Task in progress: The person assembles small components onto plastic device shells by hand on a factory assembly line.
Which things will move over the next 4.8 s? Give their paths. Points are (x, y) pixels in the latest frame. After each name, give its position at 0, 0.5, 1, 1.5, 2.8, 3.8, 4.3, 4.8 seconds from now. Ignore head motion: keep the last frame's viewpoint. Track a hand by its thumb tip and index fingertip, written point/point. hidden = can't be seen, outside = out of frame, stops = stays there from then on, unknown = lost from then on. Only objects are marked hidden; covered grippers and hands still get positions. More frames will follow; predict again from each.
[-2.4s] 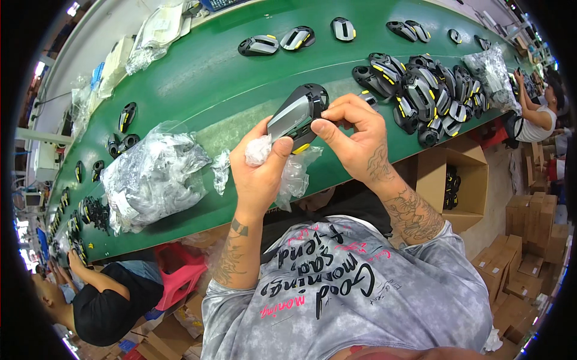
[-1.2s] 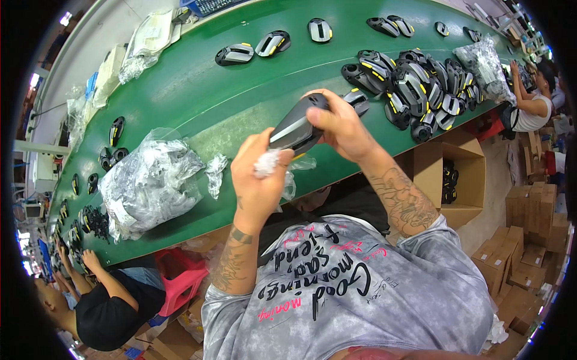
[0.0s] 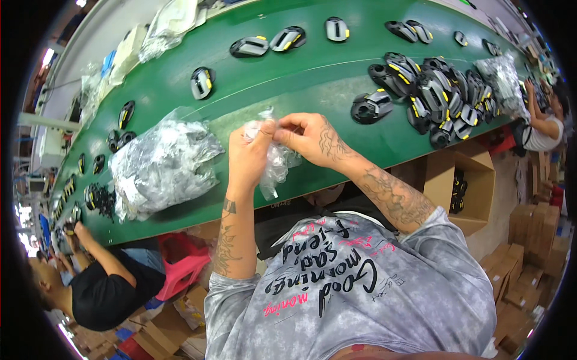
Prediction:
crumpled wad of clear plastic bags: (269, 162) (278, 158) (287, 151) (294, 152) (296, 147) (287, 154) (270, 156) (295, 169)
small clear plastic bag: (266, 128) (290, 118) (306, 120) (317, 120) (328, 136) (328, 152) (308, 160) (322, 119)
small black plastic insert: hidden hidden hidden hidden hidden hidden (329, 136) (342, 103)
left hand: (268, 121)/(266, 135) (269, 115)/(278, 113) (303, 148)/(296, 123) (301, 150)/(295, 106) (317, 133)/(303, 135) (302, 134)/(301, 140) (289, 138)/(286, 149) (311, 158)/(311, 146)
right hand: (282, 131)/(284, 129) (332, 99)/(328, 103) (315, 121)/(311, 115) (319, 115)/(323, 100) (316, 139)/(310, 135) (326, 150)/(316, 145) (327, 148)/(326, 152) (350, 87)/(334, 88)

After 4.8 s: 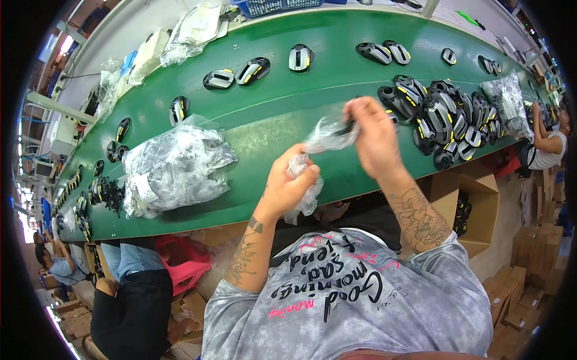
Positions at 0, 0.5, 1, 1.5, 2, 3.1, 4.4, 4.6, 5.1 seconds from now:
black and grey mouse shell: (219, 79) (219, 79) (219, 79) (195, 68) (316, 140) (323, 145) (329, 135) stops
crumpled wad of clear plastic bags: (302, 182) (286, 164) (206, 106) (209, 101) (297, 177) (307, 187) (314, 182) stops
small black plastic insert: (348, 121) (357, 121) (346, 148) (336, 151) (334, 143) (331, 139) hidden hidden hidden
left hand: (317, 172)/(318, 161) (275, 157)/(281, 144) (201, 79)/(193, 89) (203, 77)/(182, 85) (307, 164)/(297, 130) (317, 169)/(310, 139) (318, 160)/(310, 136) (320, 160)/(313, 134) (323, 164)/(311, 141)
right hand: (356, 106)/(341, 107) (369, 105)/(360, 109) (344, 154)/(338, 144) (337, 162)/(334, 150) (338, 149)/(335, 134) (335, 142)/(338, 138) (319, 153)/(333, 110) (324, 149)/(334, 108) (333, 128)/(331, 115)

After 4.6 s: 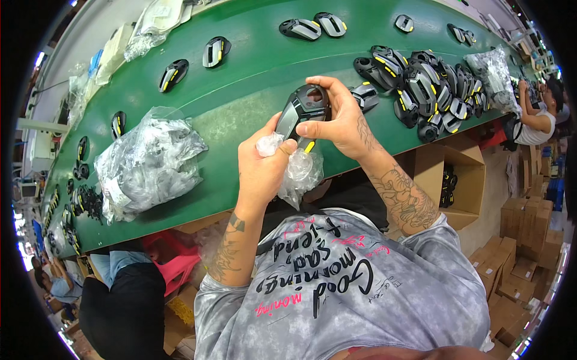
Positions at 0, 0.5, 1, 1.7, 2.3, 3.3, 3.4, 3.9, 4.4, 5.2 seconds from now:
black and grey mouse shell: (303, 113) (300, 115) (174, 69) (151, 80) stops
crumpled wad of clear plastic bags: (292, 167) (291, 164) (192, 98) (249, 218) hidden hidden hidden hidden hidden hidden
small clear plastic bag: hidden hidden hidden hidden hidden (254, 121) (256, 123) (301, 132) (309, 132) (300, 138)
left hand: (293, 141)/(284, 112) (297, 144)/(282, 120) (183, 77)/(182, 86) (252, 229)/(254, 196) (175, 197)/(172, 193) (244, 209)/(247, 193) (263, 158)/(263, 140) (296, 119)/(301, 117) (285, 120)/(296, 121) (283, 117)/(285, 117)
right hand: (296, 129)/(305, 82) (305, 105)/(303, 90) (316, 115)/(321, 106) (317, 120)/(321, 116) (309, 129)/(312, 126) (257, 129)/(263, 124) (266, 139)/(273, 134) (311, 121)/(317, 112) (308, 107)/(319, 104) (316, 136)/(323, 145)

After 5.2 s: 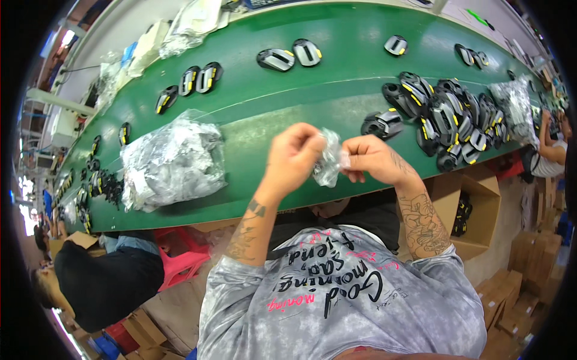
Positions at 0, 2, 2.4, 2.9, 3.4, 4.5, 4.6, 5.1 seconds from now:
black and grey mouse shell: (209, 76) (325, 137) (326, 139) (326, 145) (337, 140) (188, 91) stops
small clear plastic bag: (328, 157) (322, 180) (322, 181) (329, 185) (324, 183) (252, 185) (235, 181) (257, 180)
left hand: (315, 137)/(316, 137) (313, 159)/(307, 125) (316, 153)/(307, 126) (319, 155)/(313, 128) (310, 146)/(316, 124) (243, 125)/(238, 132) (225, 135)/(220, 147) (248, 142)/(246, 146)
right hand: (344, 158)/(349, 167) (339, 136)/(345, 137) (333, 142)/(346, 141) (326, 150)/(335, 115) (344, 150)/(352, 101) (347, 140)/(348, 140) (344, 141)/(345, 140) (352, 160)/(352, 157)

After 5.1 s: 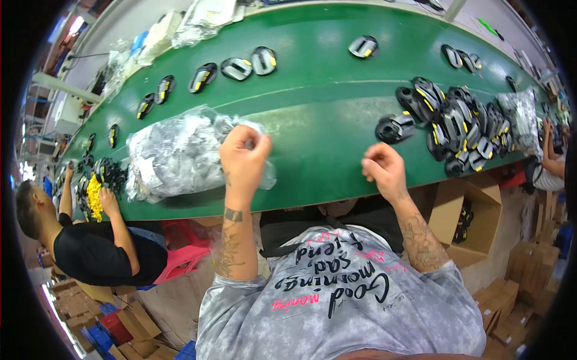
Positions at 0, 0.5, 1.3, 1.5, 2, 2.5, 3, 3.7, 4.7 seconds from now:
black and grey mouse shell: (263, 60) (263, 60) (263, 60) (263, 60) (263, 60) (235, 66) (245, 57) (351, 127) (359, 129)
small clear plastic bag: (266, 175) (309, 197) (319, 188) (324, 191) (307, 190) (232, 104) (248, 96) (325, 186) (333, 185)
small clear plastic bag: (245, 128) (332, 144) (344, 150) (337, 152) (338, 133) hidden hidden hidden hidden
small black plastic insert: hidden hidden (337, 156) (349, 146) (378, 123) (364, 149) (363, 159) (361, 116) hidden
left hand: (259, 137)/(256, 140) (329, 165)/(314, 165) (328, 144)/(326, 160) (332, 148)/(330, 164) (319, 149)/(320, 162) (229, 63)/(226, 72) (252, 71)/(228, 70) (333, 147)/(320, 117) (335, 140)/(331, 119)
right hand: (362, 159)/(362, 156) (341, 130)/(337, 140) (355, 153)/(348, 146) (345, 165)/(340, 151) (377, 123)/(363, 120) (364, 147)/(355, 146) (370, 158)/(357, 152) (356, 127)/(355, 123) (344, 140)/(364, 111)

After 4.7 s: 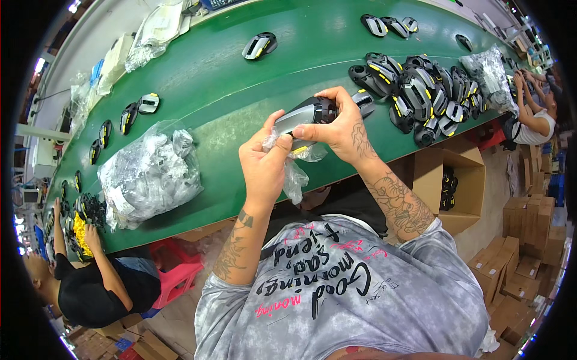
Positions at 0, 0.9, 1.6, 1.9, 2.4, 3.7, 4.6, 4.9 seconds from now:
black and grey mouse shell: (305, 119) (291, 127) (167, 95) stops
small clear plastic bag: (294, 180) (273, 176) (247, 153) (250, 160) (256, 175) (277, 184) (286, 187) (301, 173)
small clear plastic bag: hidden hidden hidden hidden (270, 138) (297, 126) (307, 144) (310, 137)
left hand: (287, 134)/(281, 113) (273, 141)/(269, 130) (241, 150)/(237, 153) (187, 167)/(186, 170) (244, 138)/(248, 137) (275, 141)/(280, 140) (270, 132)/(282, 124) (288, 131)/(293, 128)
right hand: (295, 132)/(316, 98) (302, 113)/(297, 110) (309, 123)/(310, 121) (302, 128)/(304, 126) (283, 129)/(273, 131) (343, 117)/(337, 109) (321, 143)/(310, 129) (307, 142)/(305, 132)

